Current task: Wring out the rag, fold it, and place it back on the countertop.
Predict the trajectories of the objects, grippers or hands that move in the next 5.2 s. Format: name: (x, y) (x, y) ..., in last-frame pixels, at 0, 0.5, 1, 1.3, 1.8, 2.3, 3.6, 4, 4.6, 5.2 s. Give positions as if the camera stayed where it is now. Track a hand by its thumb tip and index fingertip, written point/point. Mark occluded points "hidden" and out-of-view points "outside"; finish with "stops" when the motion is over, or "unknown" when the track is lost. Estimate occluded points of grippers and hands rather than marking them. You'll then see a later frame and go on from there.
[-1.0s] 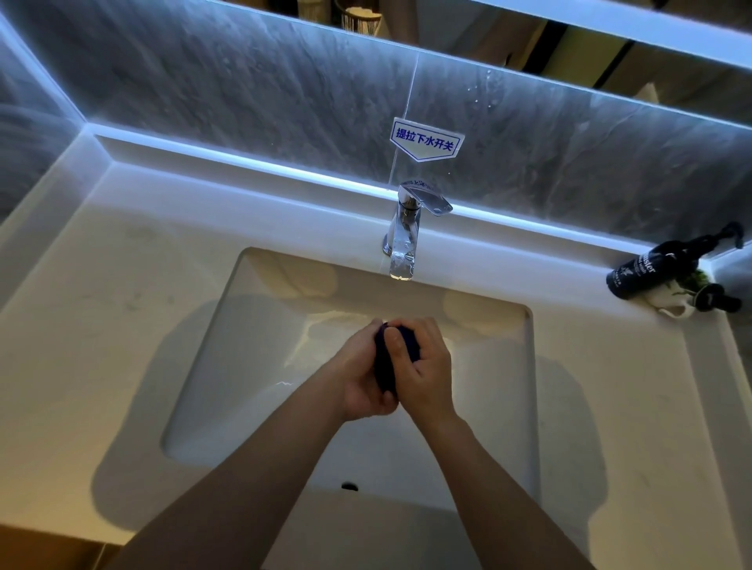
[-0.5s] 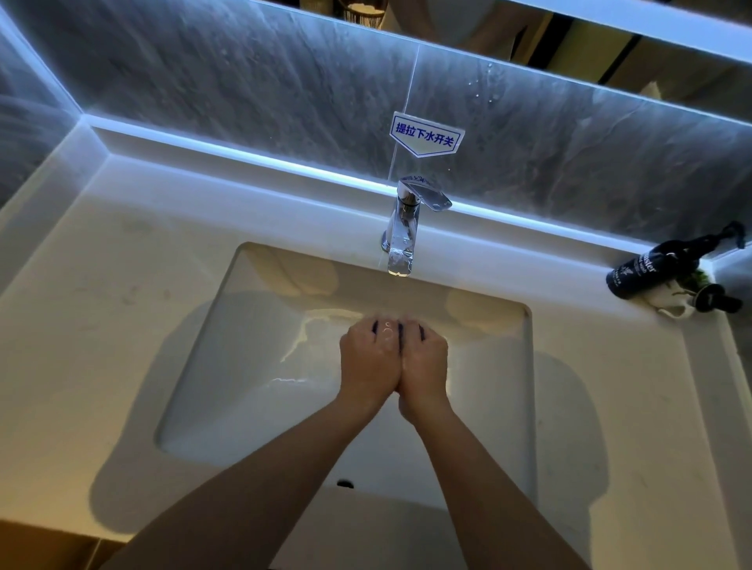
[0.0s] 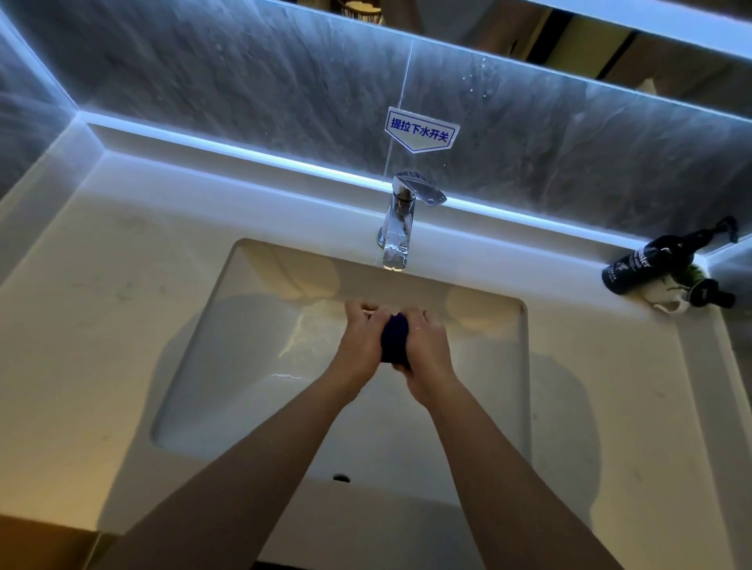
dark blue rag: (395, 340) (388, 340) (393, 377) (394, 343) (392, 321) (391, 378) (303, 359) (209, 314) (23, 320) outside
left hand: (389, 312)/(386, 315) (374, 297)/(393, 321) (381, 309)/(380, 338) (384, 306)/(384, 312) (371, 296)/(388, 321) (375, 322)/(375, 341) (188, 329)/(206, 366) (147, 347)/(155, 335) outside outside
right hand: (401, 317)/(398, 320) (386, 316)/(384, 323) (377, 334)/(366, 333) (398, 312)/(392, 323) (390, 295)/(384, 321) (374, 345)/(366, 344) (365, 258)/(376, 271) (220, 227)/(210, 226) (60, 173)/(50, 178) (110, 207)/(93, 205)

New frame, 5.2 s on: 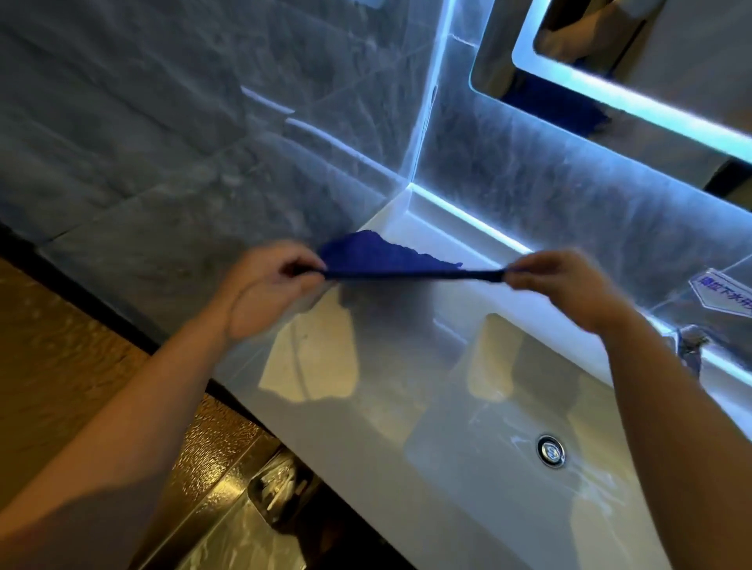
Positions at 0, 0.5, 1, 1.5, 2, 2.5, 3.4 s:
dark blue rag: (394, 261) (386, 350) (384, 328) (388, 346) (397, 347) (393, 337) (399, 277)
left hand: (321, 281)/(327, 271) (309, 375)/(322, 373) (331, 346)/(329, 327) (349, 383)/(340, 344) (395, 354)/(382, 317) (352, 343)/(340, 320) (323, 367)/(299, 334)
right hand: (502, 281)/(504, 279) (460, 338)/(464, 356) (443, 323)/(444, 305) (432, 386)/(432, 345) (456, 358)/(456, 370) (401, 307)/(404, 311) (368, 282)/(390, 259)

